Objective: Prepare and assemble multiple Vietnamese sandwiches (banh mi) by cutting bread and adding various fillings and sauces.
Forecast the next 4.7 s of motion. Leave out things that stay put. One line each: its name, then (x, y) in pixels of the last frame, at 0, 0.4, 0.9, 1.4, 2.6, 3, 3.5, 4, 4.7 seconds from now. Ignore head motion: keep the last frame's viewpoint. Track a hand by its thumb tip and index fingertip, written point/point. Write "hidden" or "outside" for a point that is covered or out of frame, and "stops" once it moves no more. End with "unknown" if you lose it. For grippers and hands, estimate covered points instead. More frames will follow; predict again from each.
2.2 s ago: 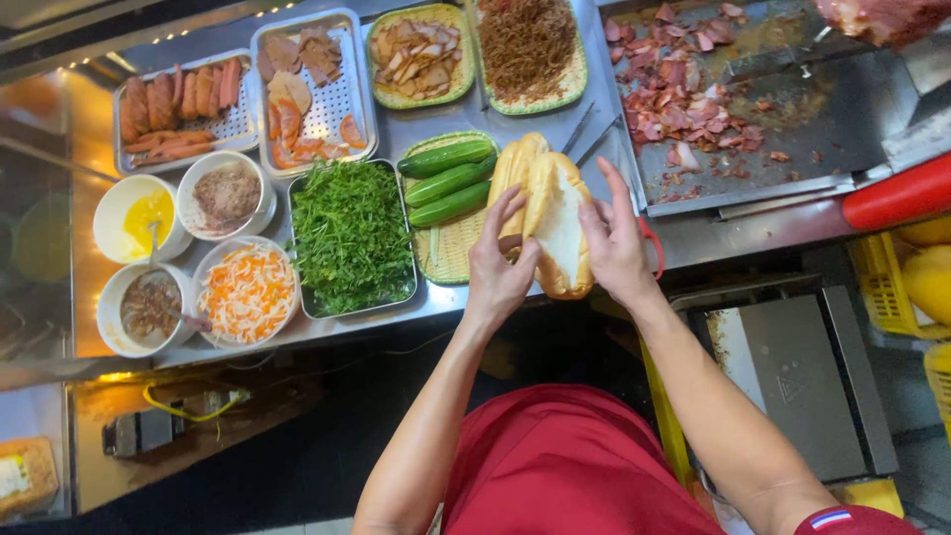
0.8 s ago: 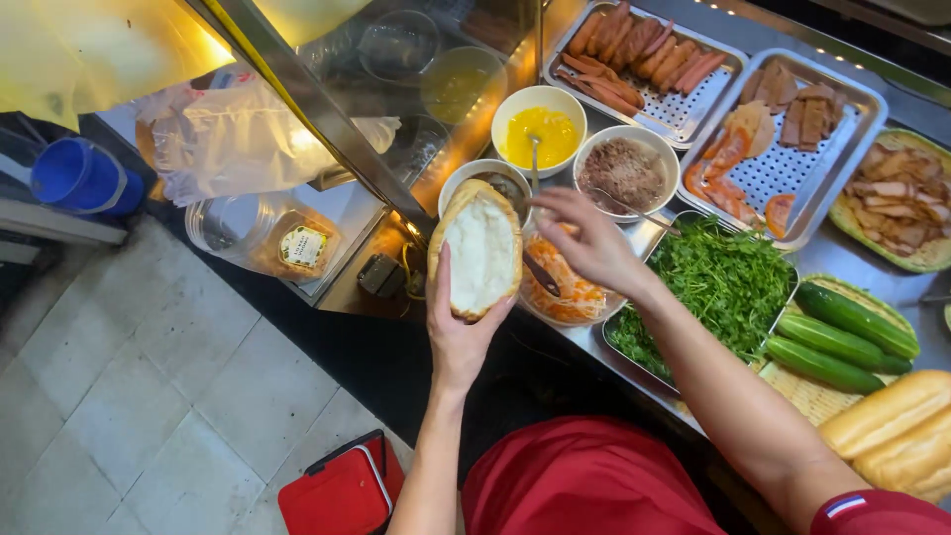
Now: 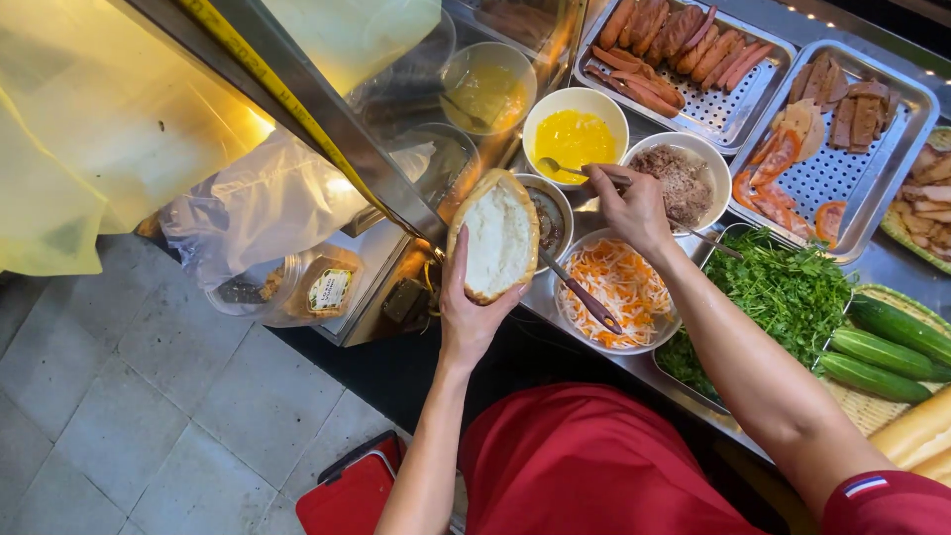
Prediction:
split baguette roll: (493, 236) (490, 233) (510, 199) (507, 199) (560, 201) (516, 207) (539, 216) (539, 217) (560, 214)
metal butter spoon: (576, 171) (575, 174) (553, 254) (548, 217) hidden (550, 143) stops
metal pâté spoon: (698, 235) (698, 235) (698, 235) (698, 235) hidden (685, 207) (664, 228) (647, 230) (670, 229)
left hand: (522, 287)/(462, 226) (520, 281)/(458, 218) (541, 260)/(476, 181) (536, 264)/(473, 183) (582, 267)/(524, 192) (544, 268)/(490, 195) (560, 275)/(510, 198) (562, 274)/(510, 198) (576, 268)/(535, 188)
right hand: (593, 172)/(589, 168) (623, 168)/(604, 170) (602, 290)/(587, 269) (591, 252)/(579, 237) unknown

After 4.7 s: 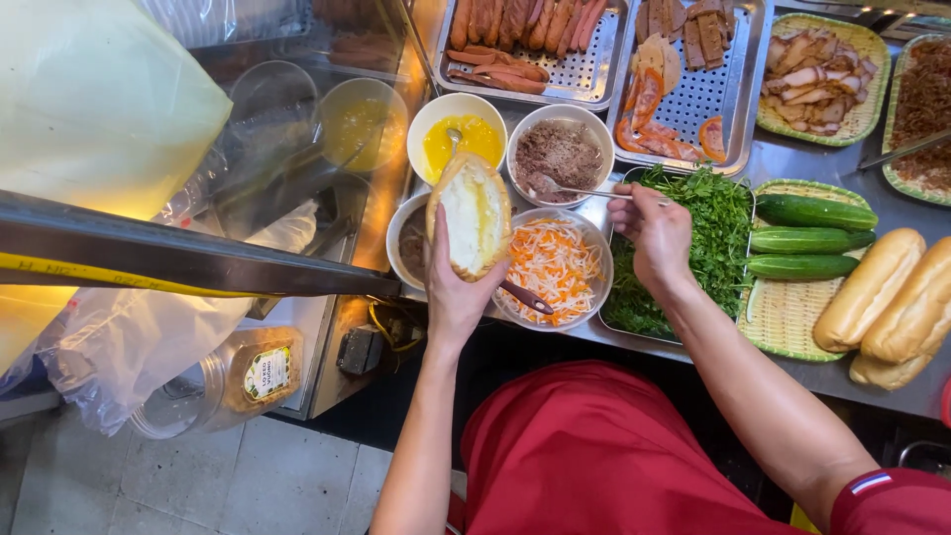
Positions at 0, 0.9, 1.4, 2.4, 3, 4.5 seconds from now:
split baguette roll: (470, 217) (481, 197) (478, 220) (853, 296) outside outside
metal pâté spoon: (582, 190) (574, 173) (565, 157) (685, 189) stops
left hand: (506, 262)/(436, 202) (514, 271)/(441, 191) (505, 294)/(436, 214) (887, 393)/(893, 279) outside outside
right hand: (637, 188)/(617, 189) (636, 181)/(616, 180) (619, 158)/(604, 155) outside outside outside

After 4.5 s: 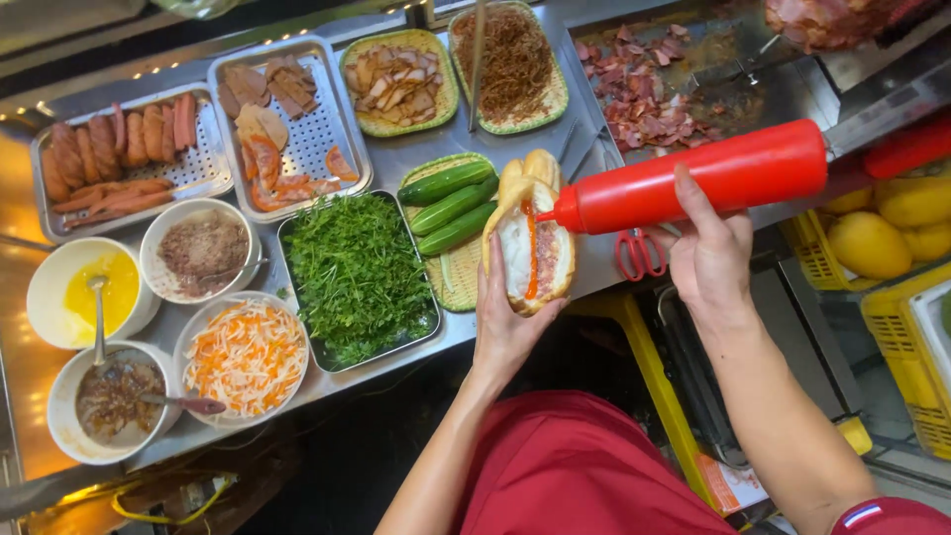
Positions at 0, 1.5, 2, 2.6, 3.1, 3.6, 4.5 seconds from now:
split baguette roll: (530, 245) (261, 109) outside outside stops
split baguette roll: (541, 169) (541, 169) (541, 169) (541, 169) (577, 194) (542, 219) (284, 341)
red squeeze bottle: (691, 178) hidden hidden (902, 156) (902, 156) (902, 156) hidden
left hand: (562, 303)/(486, 232) (379, 173)/(190, 101) outside (498, 190)/(465, 147) (573, 215)/(536, 181) (498, 231)/(480, 196) (314, 388)/(235, 317)
right hand: (681, 182)/(692, 156) (754, 157)/(731, 165) unknown

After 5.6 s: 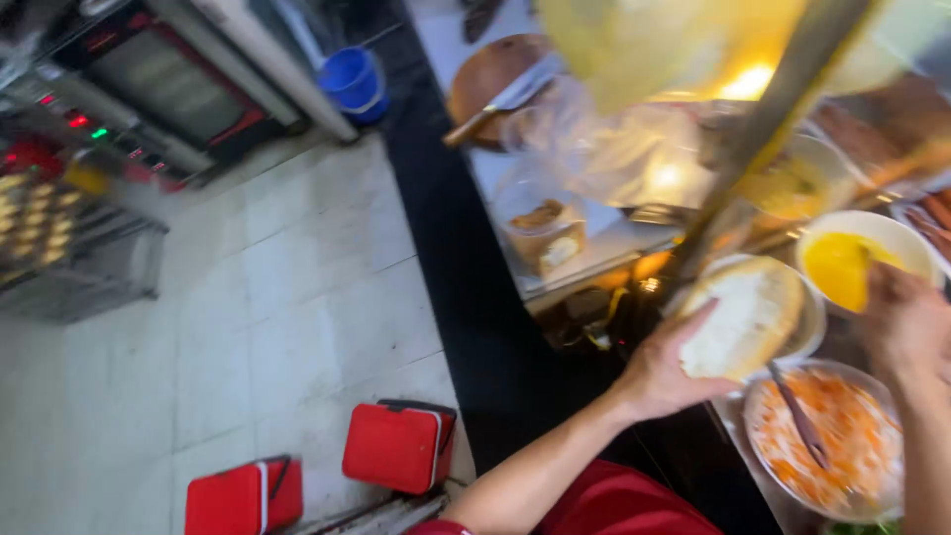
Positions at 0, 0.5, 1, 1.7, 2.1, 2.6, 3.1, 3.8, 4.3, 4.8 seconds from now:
split baguette roll: (739, 318) (695, 306) (704, 290) (785, 281) (787, 280) (835, 287) (931, 314) (846, 308) (888, 329) (882, 328)
metal butter spoon: (866, 262) hidden hidden (817, 289) (812, 283) (832, 307) (862, 331) (842, 286) stops
metal pâté spoon: (929, 426) (929, 426) (929, 426) (929, 426) (929, 426) (929, 426) (929, 426) (913, 397) (901, 377) (884, 362)
left hand: (731, 392)/(710, 303) (725, 370)/(699, 291) (721, 358)/(695, 280) (726, 348)/(696, 269) (725, 346)/(700, 266) (750, 361)/(748, 266) (781, 388)/(801, 282) (741, 374)/(741, 278) (767, 390)/(770, 291) (764, 389)/(763, 291)

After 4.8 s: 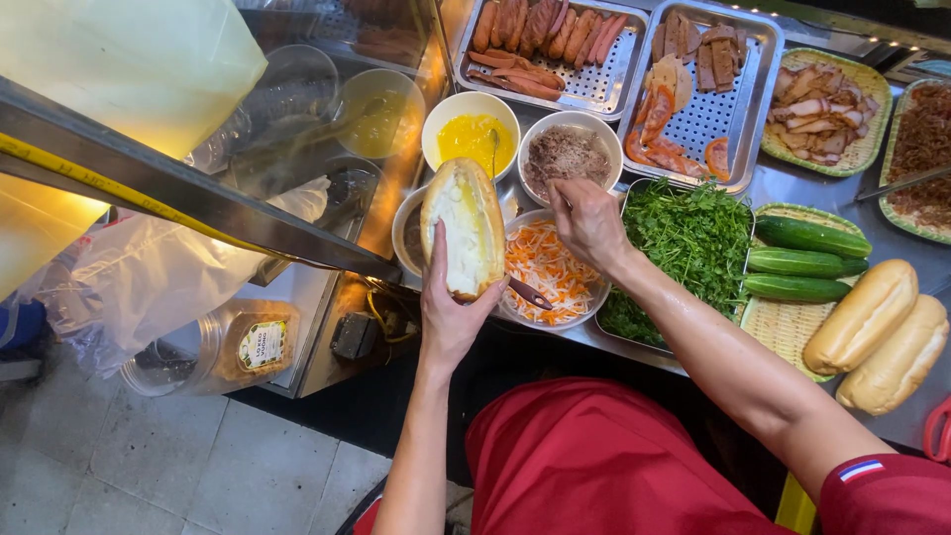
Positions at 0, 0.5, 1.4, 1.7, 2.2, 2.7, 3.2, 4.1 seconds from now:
split baguette roll: (464, 230) (477, 219) (508, 198) (508, 216) (555, 221) (833, 334) outside outside
metal pâté spoon: (556, 184) (590, 205) (597, 186) (600, 161) (620, 191) (699, 224) stops
left hand: (503, 284)/(436, 218) (515, 274)/(453, 205) (544, 280)/(484, 181) (532, 295)/(487, 206) (583, 314)/(529, 212) (847, 425)/(866, 318) outside outside
right hand: (556, 191)/(556, 190) (601, 203)/(590, 198) (646, 204)/(627, 195) (644, 163)/(625, 159) (616, 209)/(630, 186) outside outside outside

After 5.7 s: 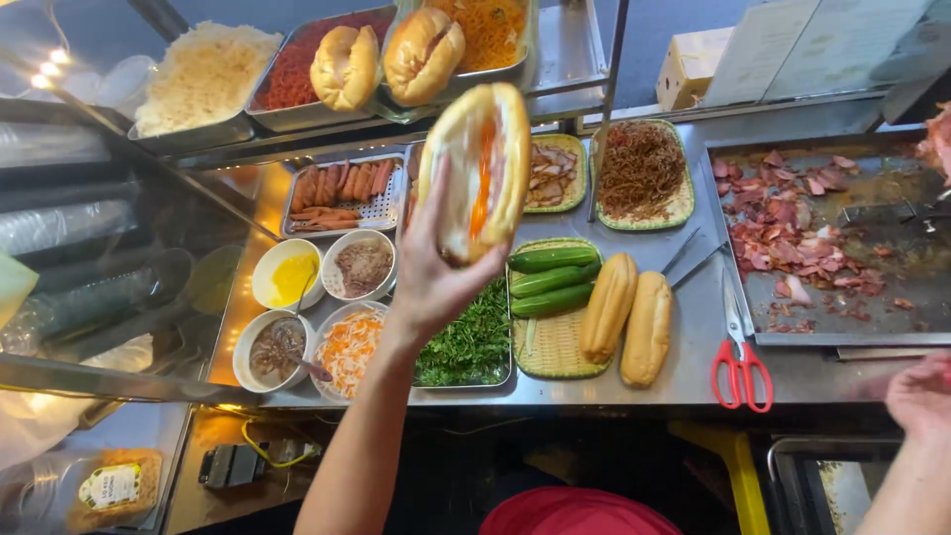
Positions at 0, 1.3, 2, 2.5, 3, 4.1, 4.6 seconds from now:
split baguette roll: (474, 171) (481, 73) hidden hidden hidden hidden hidden
split baguette roll: (646, 328) (673, 304) (671, 324) (619, 337) (287, 386) (128, 349) (113, 327)
metal butter spoon: (303, 291) (303, 291) (303, 291) (303, 291) hidden (285, 281) (273, 269)
left hand: (503, 247)/(441, 148) (662, 340)/(636, 298) (622, 338)/(614, 293) (601, 359)/(585, 317) (368, 382)/(348, 339) (230, 379)/(166, 363) (224, 359)/(167, 339)
right hand: (941, 365)/(937, 349) (674, 318)/(691, 291) (666, 329)/(696, 289) (617, 345)/(621, 301) (391, 381)/(406, 311) (265, 289)/(269, 276) (257, 267)/(261, 262)

